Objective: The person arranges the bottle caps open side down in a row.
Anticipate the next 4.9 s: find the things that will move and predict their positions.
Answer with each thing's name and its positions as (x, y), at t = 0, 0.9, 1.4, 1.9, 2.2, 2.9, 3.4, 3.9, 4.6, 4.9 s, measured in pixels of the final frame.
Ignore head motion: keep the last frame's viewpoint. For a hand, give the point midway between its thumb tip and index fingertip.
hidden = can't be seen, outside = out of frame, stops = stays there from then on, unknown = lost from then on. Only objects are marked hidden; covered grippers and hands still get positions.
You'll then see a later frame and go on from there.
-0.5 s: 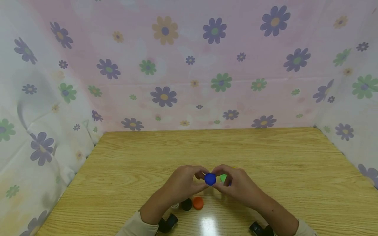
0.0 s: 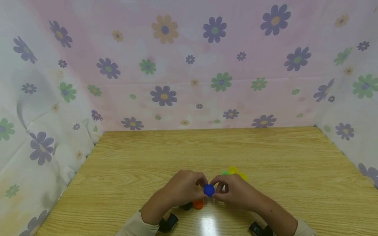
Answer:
blue bottle cap: (209, 190) (209, 201) stops
white bottle cap with blue top: (223, 187) (223, 187) (223, 187) (223, 187) (223, 187) (223, 187) (225, 188) (224, 187) (223, 180) (223, 178)
left hand: (212, 194) (211, 206) (212, 206) (225, 187) (226, 189) (226, 192) (227, 192) (227, 189) (227, 182) (227, 181)
right hand: (214, 194) (213, 204) (215, 203) (230, 188) (229, 189) (230, 190) (229, 190) (228, 191) (227, 183) (227, 180)

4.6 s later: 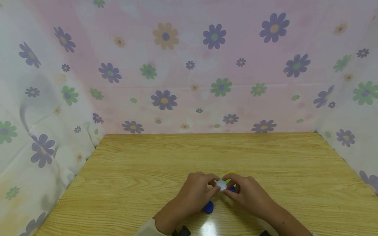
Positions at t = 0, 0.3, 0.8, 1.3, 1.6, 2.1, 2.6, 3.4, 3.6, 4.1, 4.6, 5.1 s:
white bottle cap with blue top: (221, 185) (221, 183) (221, 183) (221, 183) (222, 183) (221, 185) (219, 195) (220, 202) (219, 203) stops
left hand: (225, 187) (226, 186) (224, 184) (224, 185) (224, 186) (224, 187) (223, 198) (221, 206) (222, 207) (221, 208) (221, 207) (226, 197)
right hand: (225, 187) (226, 185) (226, 182) (226, 183) (226, 185) (225, 188) (222, 198) (223, 206) (223, 207) (223, 208) (223, 208) (235, 195)

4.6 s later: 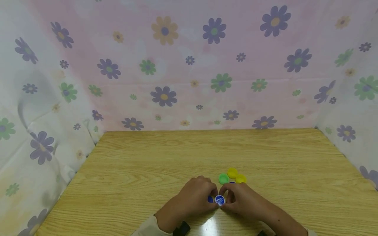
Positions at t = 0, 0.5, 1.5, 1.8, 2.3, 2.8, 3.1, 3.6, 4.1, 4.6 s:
blue bottle cap: (232, 185) (232, 185) (233, 188) (234, 188) (233, 187) (233, 181) (232, 177) (230, 172) stops
left hand: (222, 203) (226, 193) (233, 192) (234, 194) (234, 193) (233, 184) (234, 178) (234, 173) stops
right hand: (223, 204) (235, 191) (238, 192) (237, 192) (237, 190) (236, 184) (236, 180) (234, 171) stops

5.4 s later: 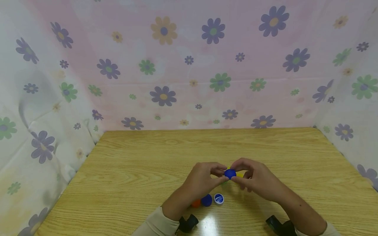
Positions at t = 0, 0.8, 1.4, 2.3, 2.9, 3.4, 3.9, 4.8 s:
blue bottle cap: (230, 174) (230, 191) (230, 196) stops
left hand: (233, 176) (233, 196) (233, 201) (233, 197) (227, 179) (225, 181) (227, 182) (229, 184)
right hand: (234, 174) (233, 195) (235, 200) (236, 197) (230, 181) stops

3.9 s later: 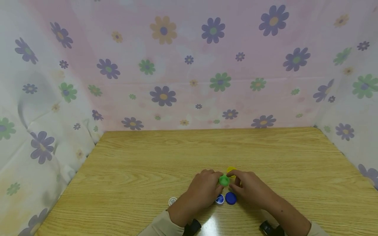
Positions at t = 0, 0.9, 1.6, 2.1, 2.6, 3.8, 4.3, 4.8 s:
light green bottle cap: (224, 180) (227, 182) (227, 180) (228, 173) (227, 170) (230, 169) (231, 165) (231, 166)
left hand: (227, 182) (230, 184) (229, 181) (231, 173) (231, 171) (233, 173) (233, 166) (234, 166)
right hand: (231, 183) (232, 184) (231, 183) (233, 176) (233, 170) (234, 167) stops

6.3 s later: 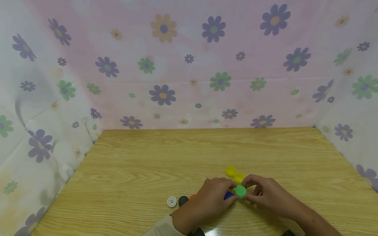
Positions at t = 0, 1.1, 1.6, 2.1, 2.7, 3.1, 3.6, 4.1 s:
left hand: (243, 195) (244, 200) (241, 187) (239, 183) (239, 185) (239, 183) (240, 174) (241, 173)
right hand: (245, 193) (246, 199) (249, 184) (246, 180) (244, 183) (243, 183) (243, 176) (243, 170)

